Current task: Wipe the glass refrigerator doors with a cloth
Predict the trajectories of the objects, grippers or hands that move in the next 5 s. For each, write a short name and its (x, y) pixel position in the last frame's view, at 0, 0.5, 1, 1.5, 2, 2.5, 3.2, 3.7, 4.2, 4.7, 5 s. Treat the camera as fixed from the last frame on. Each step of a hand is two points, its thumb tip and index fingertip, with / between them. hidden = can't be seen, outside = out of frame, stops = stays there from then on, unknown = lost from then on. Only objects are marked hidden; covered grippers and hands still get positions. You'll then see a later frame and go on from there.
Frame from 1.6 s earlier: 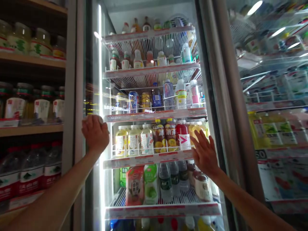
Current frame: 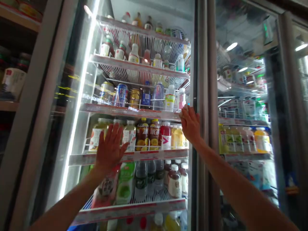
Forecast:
small white cloth: (186, 110) (188, 131) (165, 143) (147, 153) (108, 176) (52, 207) (128, 207) (167, 180) (193, 171) (176, 172) (154, 171)
left hand: (128, 145)/(122, 129) (125, 171)/(122, 157) (116, 192)/(118, 178) (106, 201)/(109, 184) (63, 215)/(70, 192) outside/(24, 211) outside/(93, 208) (129, 229)/(137, 210) (128, 215)/(132, 199) (109, 212)/(108, 197) (114, 201)/(115, 186)
right hand: (182, 123)/(180, 113) (183, 144)/(182, 133) (162, 162)/(156, 151) (146, 173)/(139, 162) (109, 194)/(100, 184) (55, 223)/(42, 216) (128, 228)/(118, 221) (166, 201)/(160, 192) (189, 187)/(192, 177) (173, 183)/(173, 172) (153, 186)/(146, 175)

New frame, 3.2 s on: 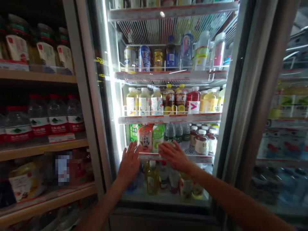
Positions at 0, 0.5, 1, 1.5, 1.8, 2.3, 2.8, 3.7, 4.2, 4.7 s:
small white cloth: (164, 148) (196, 133) (227, 126) (207, 125) (184, 124) (172, 121) (167, 124) (173, 142) (185, 132) (193, 132)
left hand: (137, 158)/(140, 146) (167, 160)/(171, 149) (165, 152)/(167, 141) (151, 149)/(149, 139) (153, 143)/(153, 132) (153, 145)/(152, 133) (152, 147)/(150, 136) (156, 149)/(150, 137) stops
right hand: (166, 160)/(159, 155) (196, 147)/(190, 140) (219, 139)/(225, 129) (203, 135)/(204, 124) (184, 136)/(177, 126) (172, 136)/(166, 127) (169, 137)/(162, 129) (176, 145)/(169, 138) (187, 139)/(186, 127) (192, 139)/(193, 128)

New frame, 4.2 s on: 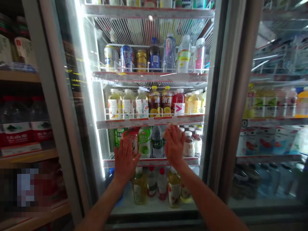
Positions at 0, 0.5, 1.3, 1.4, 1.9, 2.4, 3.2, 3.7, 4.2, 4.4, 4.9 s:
small white cloth: (169, 133) (177, 132) (181, 134) (205, 129) (201, 127) (191, 127) (164, 132) (155, 141) (168, 133) (171, 125) (148, 130)
right hand: (172, 140)/(170, 128) (177, 140)/(178, 129) (179, 143)/(177, 132) (194, 137)/(198, 125) (190, 136)/(193, 124) (185, 136)/(185, 125) (168, 141)/(162, 131) (162, 146)/(155, 138) (171, 142)/(173, 129) (181, 133)/(183, 122) (178, 134)/(179, 123)

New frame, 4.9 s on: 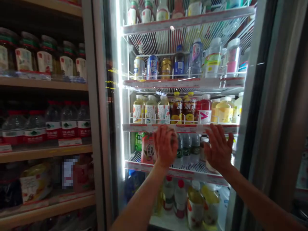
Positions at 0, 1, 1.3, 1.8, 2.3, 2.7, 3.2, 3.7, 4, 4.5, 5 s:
small white cloth: (169, 133) (121, 128) (148, 130) hidden hidden hidden hidden hidden (137, 107) (151, 100) (141, 86)
left hand: (171, 140)/(168, 130) (133, 133)/(127, 124) (152, 137)/(153, 127) (162, 138)/(164, 128) (162, 133)/(164, 123) (171, 130)/(175, 120) (169, 129)/(173, 120) (160, 125)/(163, 114) (145, 114)/(142, 104) (156, 112)/(156, 100) (160, 102)/(161, 90)
right hand: (204, 142)/(207, 129) (203, 143)/(205, 130) (205, 143)/(207, 131) (205, 143)/(207, 130) (204, 143)/(204, 131) (202, 140)/(204, 127) (208, 121)/(210, 107) (209, 122)/(212, 108) (208, 123)/(212, 108) (208, 124)/(212, 109) (213, 97)/(219, 79)

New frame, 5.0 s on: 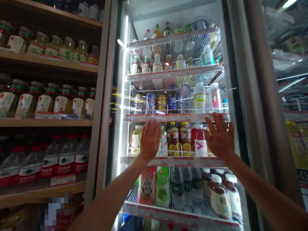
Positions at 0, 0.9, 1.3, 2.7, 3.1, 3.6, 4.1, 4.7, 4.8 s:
small white cloth: (140, 121) (124, 100) (122, 84) (128, 32) hidden hidden hidden (130, 31) hidden
left hand: (157, 134)/(158, 124) (134, 99)/(132, 94) (132, 87)/(132, 83) (136, 33)/(134, 33) (163, 40)/(165, 34) (156, 40)/(157, 35) (144, 38)/(144, 37) (144, 37)/(143, 36) unknown
right hand: (204, 129)/(206, 116) (190, 102)/(191, 89) (172, 84)/(169, 75) (183, 38)/(183, 30) (184, 39)/(184, 32) (185, 40)/(184, 33) (185, 40)/(184, 32) stops

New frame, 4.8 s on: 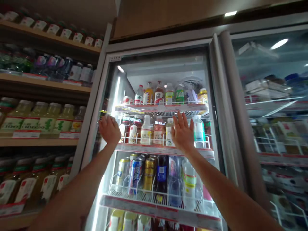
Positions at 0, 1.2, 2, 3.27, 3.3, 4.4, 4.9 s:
small white cloth: hidden hidden hidden (105, 140) (111, 141) (146, 155) (165, 157)
right hand: (173, 127)/(173, 115) (174, 129)/(174, 118) (174, 132)/(173, 121) (170, 142)/(172, 129) (166, 143)/(167, 130) (148, 167)/(143, 157) (163, 168)/(160, 156)

